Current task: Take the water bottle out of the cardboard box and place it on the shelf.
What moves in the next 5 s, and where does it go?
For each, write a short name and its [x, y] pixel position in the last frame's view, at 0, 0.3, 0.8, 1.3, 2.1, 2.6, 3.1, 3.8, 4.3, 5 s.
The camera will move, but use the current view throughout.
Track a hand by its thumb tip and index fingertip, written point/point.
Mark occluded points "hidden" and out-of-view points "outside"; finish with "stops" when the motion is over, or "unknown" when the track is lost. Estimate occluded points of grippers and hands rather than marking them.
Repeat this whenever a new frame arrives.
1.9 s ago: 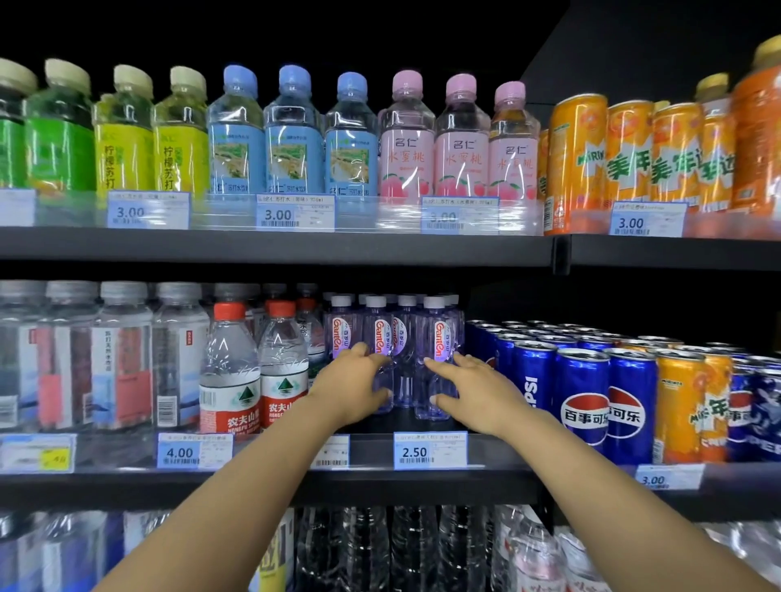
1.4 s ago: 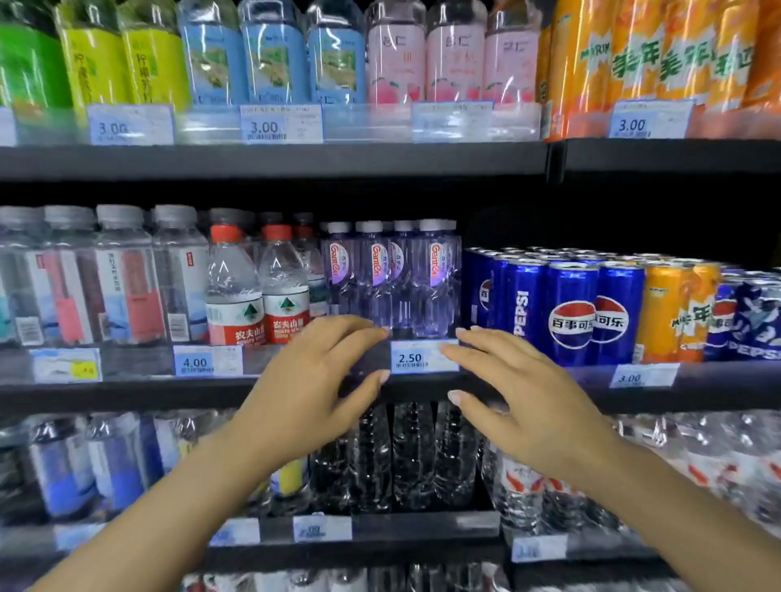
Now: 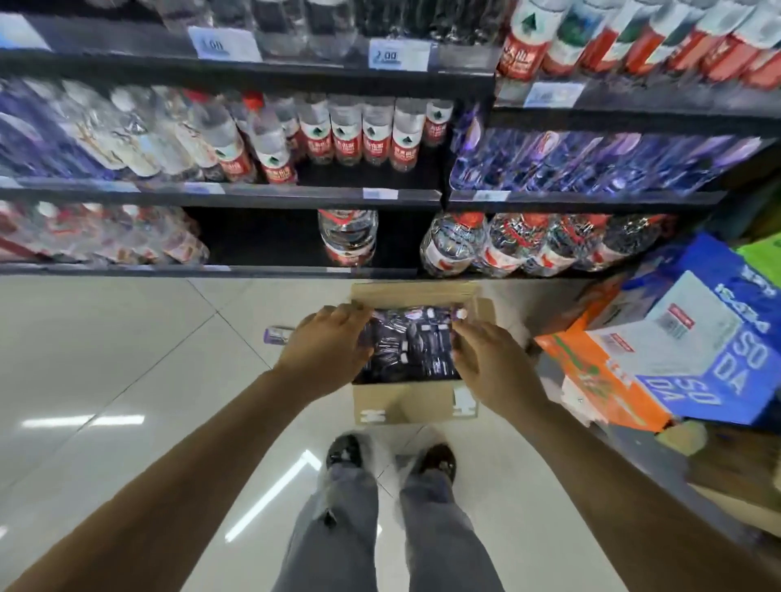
small purple Ganten water bottle: hidden hidden [366, 333] [366, 333] [368, 333] [390, 339] [399, 301] hidden hidden hidden
small purple Ganten water bottle: hidden [389, 323] [389, 323] [384, 324] [417, 331] [425, 339] [450, 291] hidden hidden hidden
left hand: [374, 340]/[372, 300] [387, 353]/[382, 327] [388, 357]/[382, 341] [380, 352]/[366, 333] [374, 345]/[358, 335] [394, 353]/[377, 341] [414, 326]/[386, 302] unknown
right hand: [456, 353]/[456, 326] [454, 358]/[453, 336] [423, 348]/[425, 334] [389, 333]/[392, 315] [425, 344]/[431, 328] [427, 359]/[438, 343] [452, 336]/[462, 297] unknown

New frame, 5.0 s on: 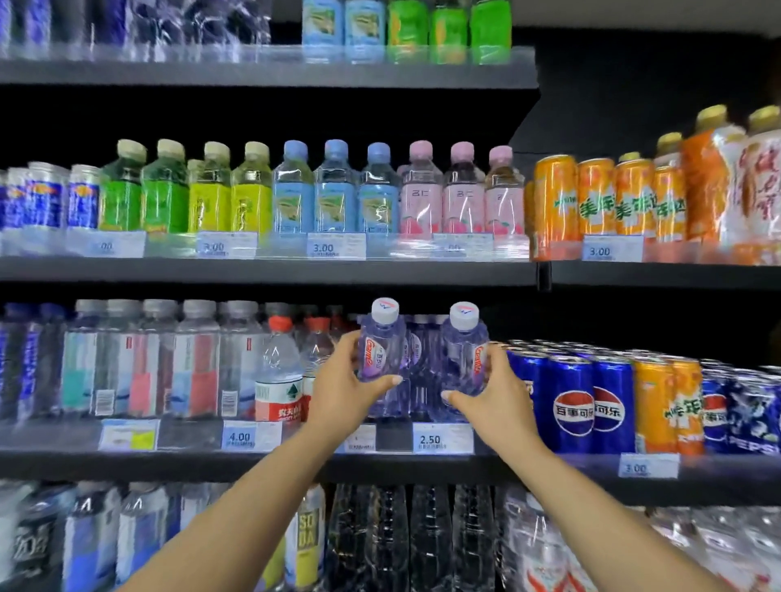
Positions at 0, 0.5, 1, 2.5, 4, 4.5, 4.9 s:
left hand: [402, 378]/[374, 335] [404, 382]/[374, 359] [396, 380]/[360, 347] outside unknown
right hand: [441, 392]/[469, 359] [454, 396]/[483, 371] [460, 389]/[489, 328] outside unknown

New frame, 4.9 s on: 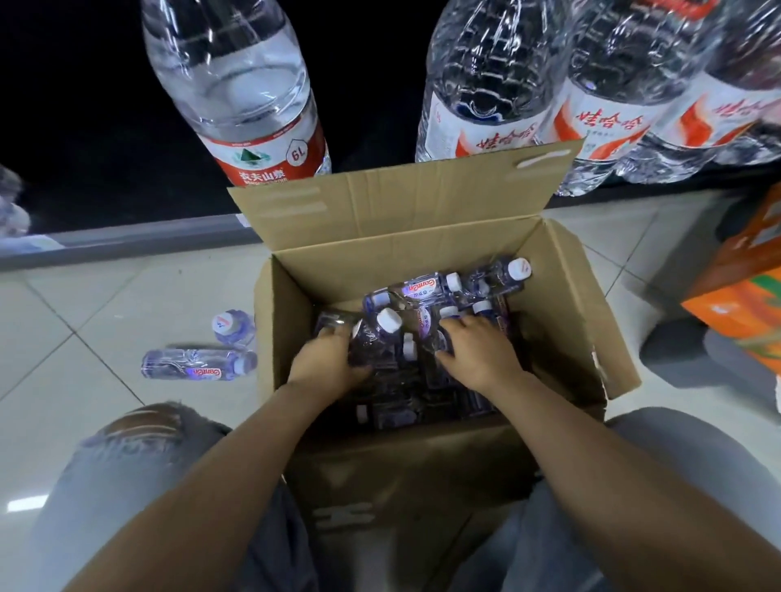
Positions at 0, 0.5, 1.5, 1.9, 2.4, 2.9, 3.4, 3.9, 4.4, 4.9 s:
small purple Ganten water bottle: [369, 338] [347, 316] [251, 71] hidden hidden hidden hidden hidden hidden hidden
small purple Ganten water bottle: [388, 354] [370, 349] hidden hidden hidden hidden hidden hidden hidden hidden
left hand: [373, 367]/[353, 331] [354, 338]/[332, 312] [307, 150]/[265, 97] unknown
right hand: [436, 349]/[443, 324] [389, 371]/[393, 324] [535, 94]/outside unknown

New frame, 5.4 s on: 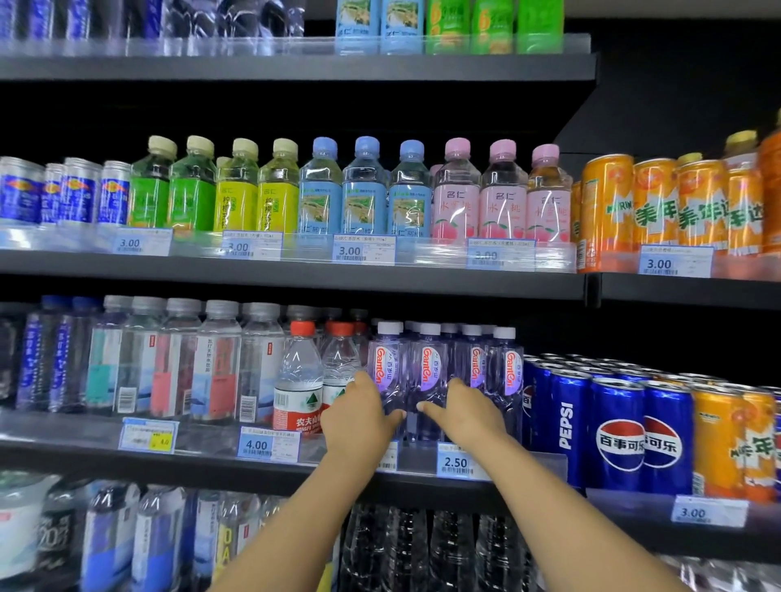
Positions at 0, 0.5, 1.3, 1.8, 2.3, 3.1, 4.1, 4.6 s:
small purple Ganten water bottle: [427, 380] [436, 365] stops
left hand: [402, 403]/[364, 388] [402, 417]/[379, 377] outside unknown
right hand: [419, 400]/[452, 384] [452, 426]/[465, 382] outside unknown

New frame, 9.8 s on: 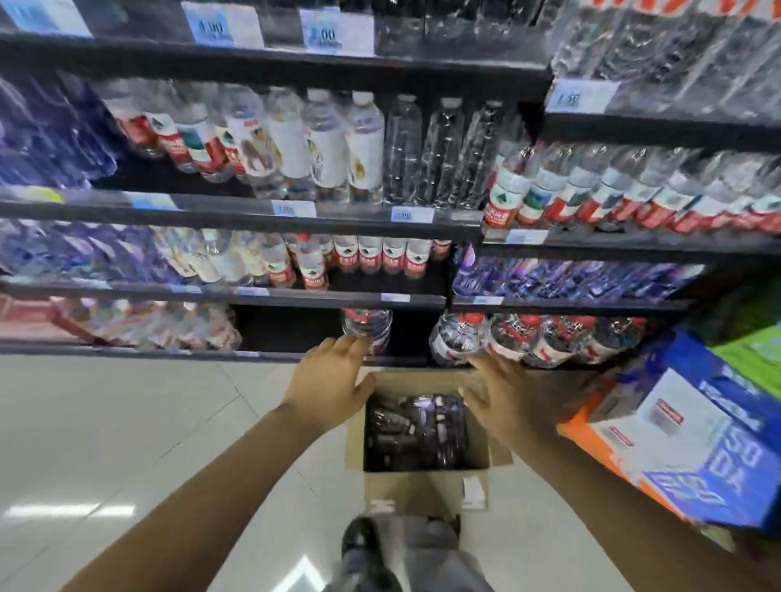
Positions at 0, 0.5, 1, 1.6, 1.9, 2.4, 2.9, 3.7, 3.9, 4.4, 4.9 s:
small purple Ganten water bottle: hidden [424, 402] [424, 402] [421, 403] [418, 404] [417, 398] [408, 399] [412, 407] [417, 389] [432, 130] hidden
small purple Ganten water bottle: hidden [457, 403] [457, 403] [455, 406] [454, 407] [453, 406] [454, 402] [454, 427] [471, 406] [590, 184] hidden
left hand: [375, 374]/[367, 348] [408, 404]/[402, 382] [414, 423]/[410, 407] [418, 414]/[413, 398] [418, 414]/[410, 400] [418, 410]/[406, 394] [408, 412]/[398, 398] [415, 424]/[405, 406] [425, 410]/[414, 389] [453, 176]/[422, 111] unknown
right hand: [462, 396]/[467, 367] [468, 425]/[473, 406] [453, 431]/[457, 418] [448, 411]/[457, 398] [450, 415]/[458, 401] [452, 412]/[462, 405] [449, 396]/[464, 404] [447, 429]/[461, 417] [463, 411]/[482, 400] [578, 183]/[637, 136] unknown

